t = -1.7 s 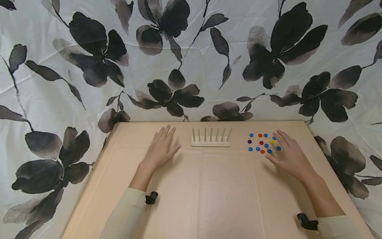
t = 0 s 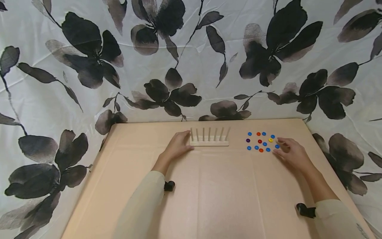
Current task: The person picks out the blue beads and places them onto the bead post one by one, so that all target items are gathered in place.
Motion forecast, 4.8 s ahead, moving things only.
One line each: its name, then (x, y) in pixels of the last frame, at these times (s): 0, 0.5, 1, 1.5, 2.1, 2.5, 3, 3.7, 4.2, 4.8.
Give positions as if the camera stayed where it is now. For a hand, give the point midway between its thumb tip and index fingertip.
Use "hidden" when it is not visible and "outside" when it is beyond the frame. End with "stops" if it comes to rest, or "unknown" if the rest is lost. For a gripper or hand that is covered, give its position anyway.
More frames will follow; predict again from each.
blue bead: (277, 146) (277, 146) (278, 147) (278, 147) (275, 142) (265, 136) (243, 130) (213, 126) (197, 126) (190, 130)
right hand: (276, 145) (278, 146) (278, 148) (278, 148) (274, 143) (265, 137) (243, 132) (212, 127) (195, 127) (187, 132)

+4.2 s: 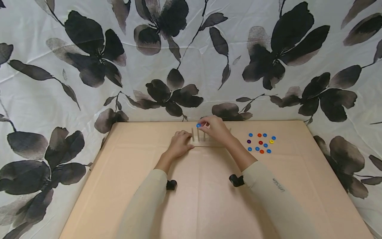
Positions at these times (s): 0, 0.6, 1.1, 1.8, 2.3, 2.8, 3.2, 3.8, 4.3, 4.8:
blue bead: (199, 125) (191, 129) (192, 132) (192, 140) stops
right hand: (197, 126) (189, 131) (190, 134) (190, 132) (194, 127) (206, 124) (219, 126) (241, 142) (246, 152) (247, 154)

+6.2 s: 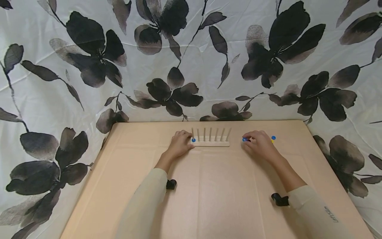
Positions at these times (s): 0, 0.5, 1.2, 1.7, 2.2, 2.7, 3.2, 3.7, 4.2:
blue bead: (245, 139) (235, 129) (211, 126) (199, 125) (192, 126) (192, 128) (192, 129) (192, 130) (192, 135)
right hand: (243, 140) (233, 131) (210, 127) (197, 126) (191, 127) (190, 129) stops

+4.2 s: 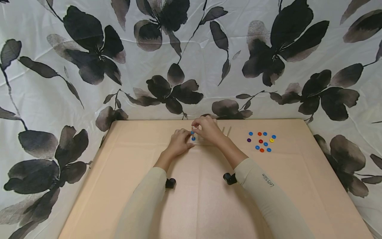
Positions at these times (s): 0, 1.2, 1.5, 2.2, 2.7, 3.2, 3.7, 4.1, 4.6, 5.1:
blue bead: (257, 147) (257, 147) (257, 147) (257, 147) (257, 147) (258, 148) (257, 146) (252, 140) (241, 128) (224, 123)
right hand: (191, 128) (226, 123) (238, 126) (254, 138) (257, 147) (257, 149) (256, 148) (251, 142) (240, 130) (223, 124)

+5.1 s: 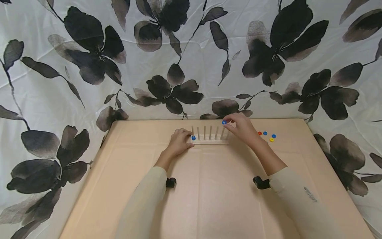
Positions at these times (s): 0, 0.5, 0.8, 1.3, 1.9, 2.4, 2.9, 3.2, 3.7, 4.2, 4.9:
blue bead: (224, 123) (206, 122) (198, 122) (192, 124) (192, 127) (192, 128) (193, 137) stops
right hand: (223, 123) (205, 124) (197, 124) (190, 125) (191, 128) (191, 128) (191, 128) (192, 126) (206, 124) (235, 128) (265, 142)

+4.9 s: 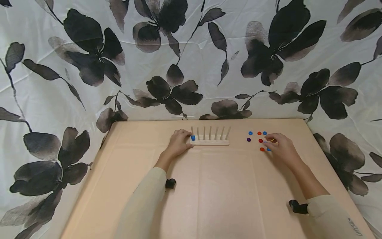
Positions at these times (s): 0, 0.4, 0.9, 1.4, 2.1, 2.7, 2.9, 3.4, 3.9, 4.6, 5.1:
blue bead: (269, 149) (269, 149) (269, 149) (269, 148) (263, 139) (237, 127) (229, 126) (210, 123) (197, 124) (190, 128) (191, 131)
right hand: (265, 142) (268, 147) (269, 150) (269, 151) (263, 140) (237, 128) (229, 127) (208, 125) (195, 125) (189, 129) (190, 132)

